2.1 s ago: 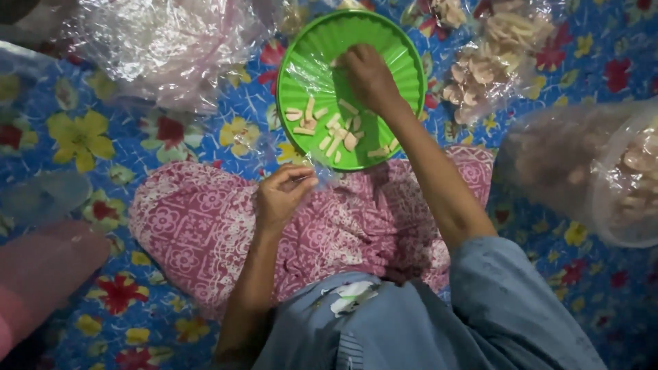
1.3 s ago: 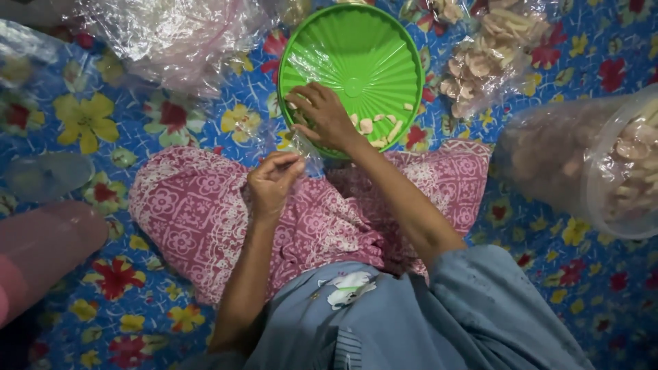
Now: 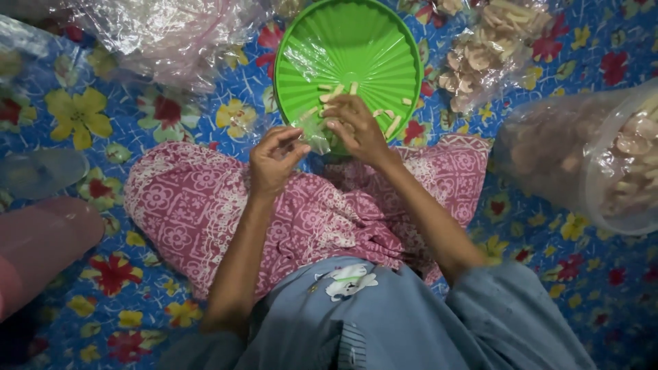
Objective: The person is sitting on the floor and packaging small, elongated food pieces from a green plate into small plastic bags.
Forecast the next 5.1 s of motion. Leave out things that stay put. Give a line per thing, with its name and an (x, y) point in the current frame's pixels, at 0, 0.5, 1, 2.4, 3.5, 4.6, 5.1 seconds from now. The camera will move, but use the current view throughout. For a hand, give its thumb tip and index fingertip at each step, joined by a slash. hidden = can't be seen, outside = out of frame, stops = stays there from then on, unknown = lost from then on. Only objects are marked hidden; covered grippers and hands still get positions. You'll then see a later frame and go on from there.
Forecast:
small clear plastic bag: (313, 134) (315, 146) (318, 166) (311, 165) (321, 156) (344, 154) (343, 151)
handful of pale food pieces: hidden hidden hidden (344, 126) (341, 141) (349, 147) (343, 150)
left hand: (311, 148)/(301, 128) (312, 155)/(306, 144) (315, 179)/(312, 162) (312, 169)/(303, 150) (324, 155)/(317, 140) (352, 165)/(336, 132) (341, 170)/(326, 129)
right hand: (330, 124)/(324, 115) (323, 154)/(320, 146) (331, 176)/(328, 171) (335, 147)/(344, 90) (333, 156)/(333, 130) (360, 160)/(368, 134) (370, 159)/(366, 153)

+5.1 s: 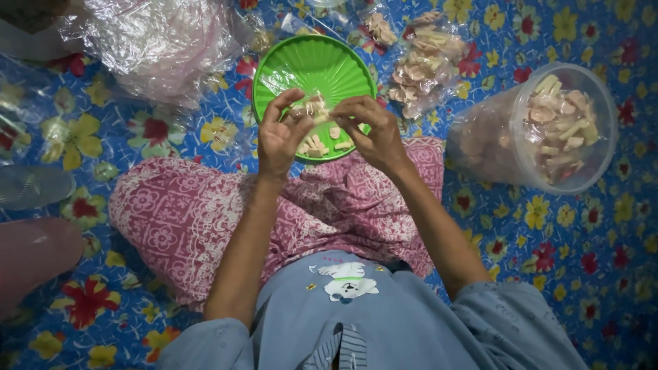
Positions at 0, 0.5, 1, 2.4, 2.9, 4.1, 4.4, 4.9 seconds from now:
small clear plastic bag: (314, 111) (326, 123) (319, 120) (288, 119) (315, 114) (329, 114) stops
handful of pale food pieces: (314, 110) (327, 124) (319, 120) (278, 119) (308, 117) (324, 120) (327, 119) (328, 114)
left hand: (313, 122)/(299, 93) (317, 115)/(317, 108) (305, 112)/(306, 109) (298, 124)/(283, 106) (326, 125)/(316, 102) (344, 125)/(330, 86) (349, 124)/(335, 85) (349, 115)/(334, 75)
right hand: (337, 120)/(333, 113) (349, 118)/(346, 119) (338, 119)/(333, 120) (312, 149)/(308, 135) (336, 119)/(334, 99) (348, 106)/(348, 102) (348, 106)/(343, 94) (357, 103)/(353, 99)

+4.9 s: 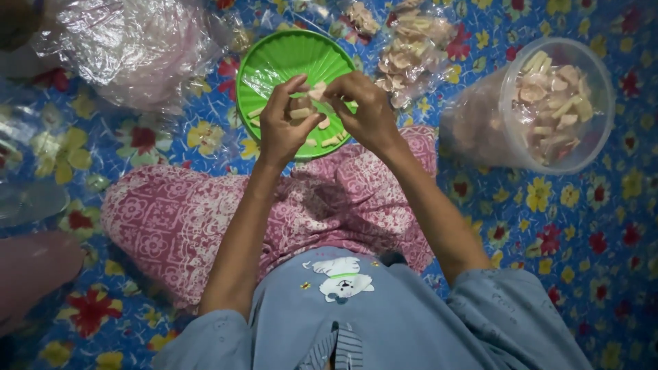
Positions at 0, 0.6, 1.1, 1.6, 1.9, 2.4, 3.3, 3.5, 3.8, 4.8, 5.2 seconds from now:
small clear plastic bag: (305, 107) (310, 103) (311, 104) (305, 104) (303, 112) (256, 122) (272, 125) (279, 122) (293, 122) (289, 128) (290, 120)
handful of pale food pieces: (301, 111) (306, 106) (307, 104) (299, 109) (295, 118) (254, 130) (268, 128) (271, 130) (287, 128) stops
left hand: (325, 111)/(303, 71) (326, 105)/(316, 71) (319, 106)/(313, 78) (329, 124)/(308, 76) (315, 117)/(305, 91) (266, 132)/(253, 114) (285, 132)/(269, 112) (291, 133)/(276, 112) (306, 129)/(291, 106) (310, 139)/(289, 108) (317, 132)/(289, 98)
right hand: (332, 98)/(327, 94) (323, 107)/(326, 92) (327, 98)/(327, 96) (324, 96)/(325, 96) (325, 107)/(318, 94) (327, 107)/(329, 81) (318, 131)/(319, 124) (312, 117)/(313, 102) (317, 132)/(317, 122) (315, 129)/(298, 104) (307, 117)/(293, 100)

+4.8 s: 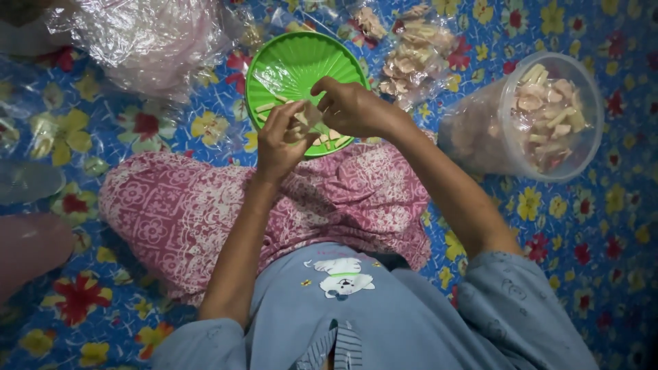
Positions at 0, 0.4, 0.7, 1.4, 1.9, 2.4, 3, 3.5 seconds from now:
small clear plastic bag: (302, 120) (304, 112) (305, 110) (313, 108) (311, 111) (308, 118) (315, 123) (295, 125)
handful of pale food pieces: (298, 125) (300, 122) (300, 120) (309, 114) hidden hidden (312, 127) (288, 129)
left hand: (322, 133)/(304, 101) (329, 126)/(305, 90) (324, 123)/(294, 83) (326, 119)/(301, 77) (311, 97)/(307, 94) (310, 104)/(309, 102) (319, 133)/(312, 105) (295, 136)/(281, 112)
right hand: (327, 123)/(312, 98) (321, 111)/(309, 93) (332, 102)/(334, 89) (324, 111)/(325, 98) (321, 108)/(320, 102) (315, 113)/(315, 106) (339, 96)/(330, 101) (344, 154)/(336, 147)

